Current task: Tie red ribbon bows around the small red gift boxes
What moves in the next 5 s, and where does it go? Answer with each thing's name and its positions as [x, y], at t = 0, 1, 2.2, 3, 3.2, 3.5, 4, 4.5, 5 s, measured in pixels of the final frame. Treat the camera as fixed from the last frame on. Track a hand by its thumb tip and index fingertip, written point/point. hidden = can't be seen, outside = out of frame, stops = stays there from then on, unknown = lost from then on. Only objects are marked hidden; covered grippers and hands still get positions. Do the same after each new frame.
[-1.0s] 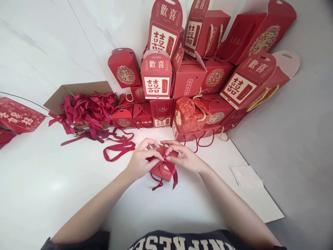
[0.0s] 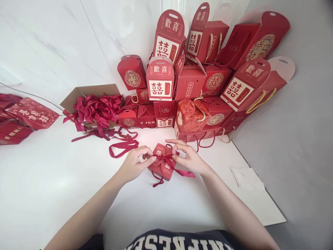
left hand: [155, 157]/[151, 161] [148, 156]/[154, 159] [162, 148]/[156, 159] [163, 160]/[156, 159] [162, 158]/[154, 159] [158, 150]/[151, 159] [158, 153]/[150, 161] [159, 151]/[153, 161] [166, 155]/[160, 161]
right hand: [175, 158]/[175, 159] [171, 157]/[173, 156] [170, 150]/[173, 158] [173, 150]/[177, 157] [173, 150]/[176, 157] [180, 149]/[181, 155] [171, 168]/[183, 176] [177, 168]/[190, 176] [192, 172]/[194, 177]

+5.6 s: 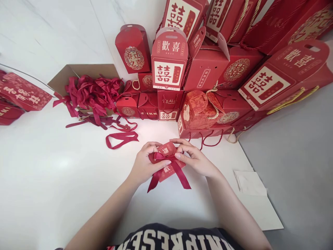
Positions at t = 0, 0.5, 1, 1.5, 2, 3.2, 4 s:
left hand: [170, 161]/[165, 157] [168, 161]/[164, 157] [161, 152]/[154, 161] [169, 157]/[166, 156] [165, 150]/[156, 157] [158, 148]/[159, 159] [161, 150]/[155, 161]
right hand: [176, 154]/[179, 160] [179, 153]/[182, 159] [179, 153]/[182, 160] [184, 167]/[192, 181] [179, 176]/[185, 187] [176, 152]/[175, 151] [182, 181]/[175, 167]

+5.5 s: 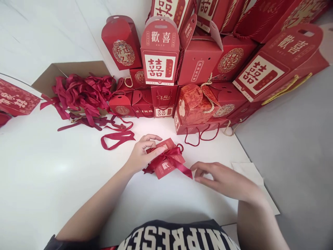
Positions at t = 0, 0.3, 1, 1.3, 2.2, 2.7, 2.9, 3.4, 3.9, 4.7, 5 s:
small red gift box with white lettering: [166, 158] [166, 160] [166, 158] [165, 158] [165, 156] [165, 156] [166, 156] [165, 162] [165, 173] [8, 214] hidden
red satin ribbon bow: [167, 156] [168, 157] [166, 153] [166, 153] [166, 151] [165, 153] [166, 154] [167, 160] [166, 179] [32, 183] outside
left hand: [163, 148]/[153, 157] [168, 154]/[155, 157] [165, 161]/[151, 157] [165, 161]/[152, 157] [168, 156]/[153, 156] [163, 148]/[149, 156] [165, 151]/[150, 156] [159, 143]/[148, 154] [151, 167]/[144, 151] [56, 187]/[36, 161] unknown
right hand: [196, 174]/[194, 176] [180, 150]/[179, 148] [172, 151]/[178, 158] [174, 152]/[178, 159] [170, 150]/[178, 155] [177, 145]/[176, 145] [188, 146]/[189, 168] [181, 173]/[184, 183] [197, 155]/[191, 158] [178, 164]/[174, 163] [176, 165]/[172, 163]

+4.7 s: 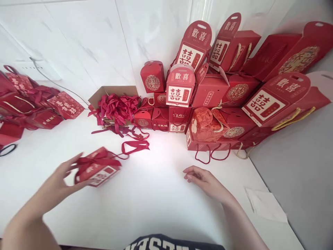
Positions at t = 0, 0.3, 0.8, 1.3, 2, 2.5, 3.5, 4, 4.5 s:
small red gift box with white lettering: [98, 168] [59, 141] stops
red satin ribbon bow: [92, 161] [49, 138] stops
long red satin ribbon: [135, 146] [135, 146] [134, 145] [165, 150] [199, 146] [196, 157] [182, 153] [178, 166] [171, 150]
right hand: [188, 175]/[185, 174] [186, 176]/[183, 174] [191, 176]/[187, 175] [177, 146]/[167, 148] [229, 118]/[218, 118] [213, 126]/[204, 124] [183, 141]/[183, 150] [179, 162]/[182, 168] [179, 145]/[171, 138]

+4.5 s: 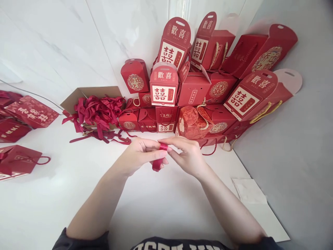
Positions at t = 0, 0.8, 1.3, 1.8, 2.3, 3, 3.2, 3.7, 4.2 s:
long red satin ribbon: [160, 154] [166, 161] [180, 154] [198, 179] [246, 184] [167, 162] [164, 159] [202, 194] [196, 187]
small red gift box with gold emblem: [129, 120] [129, 120] [129, 120] [134, 120] [129, 120] [162, 166] [162, 165] [166, 166] [168, 167]
left hand: [168, 154]/[171, 155] [161, 147]/[164, 139] [179, 168]/[172, 175] [138, 105]/[131, 95] [128, 125]/[128, 122] [140, 165]/[143, 171] [140, 166]/[142, 174] [152, 183]/[147, 177] [162, 183]/[168, 180]
right hand: [167, 149]/[158, 142] [173, 168]/[168, 163] [182, 136]/[170, 142] [225, 132]/[218, 138] [302, 142]/[286, 138] [171, 181]/[176, 188] [169, 180]/[167, 182] [177, 160]/[178, 165] [178, 158]/[178, 165]

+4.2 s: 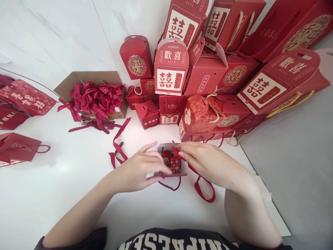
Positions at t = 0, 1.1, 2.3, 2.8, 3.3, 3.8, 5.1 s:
long red satin ribbon: [202, 184] [201, 177] [204, 179] [203, 181] [197, 170] [192, 179] [170, 155]
left hand: [164, 178]/[171, 175] [166, 162]/[173, 151] [173, 157]/[181, 155] [178, 155]/[178, 157] [172, 160]/[166, 147] [156, 154]/[153, 156] [138, 141]/[135, 145]
right hand: [183, 153]/[182, 160] [188, 146]/[194, 159] [185, 153]/[194, 163] [184, 155]/[191, 164] [177, 147]/[176, 135] [171, 151]/[167, 144] [186, 145]/[184, 144]

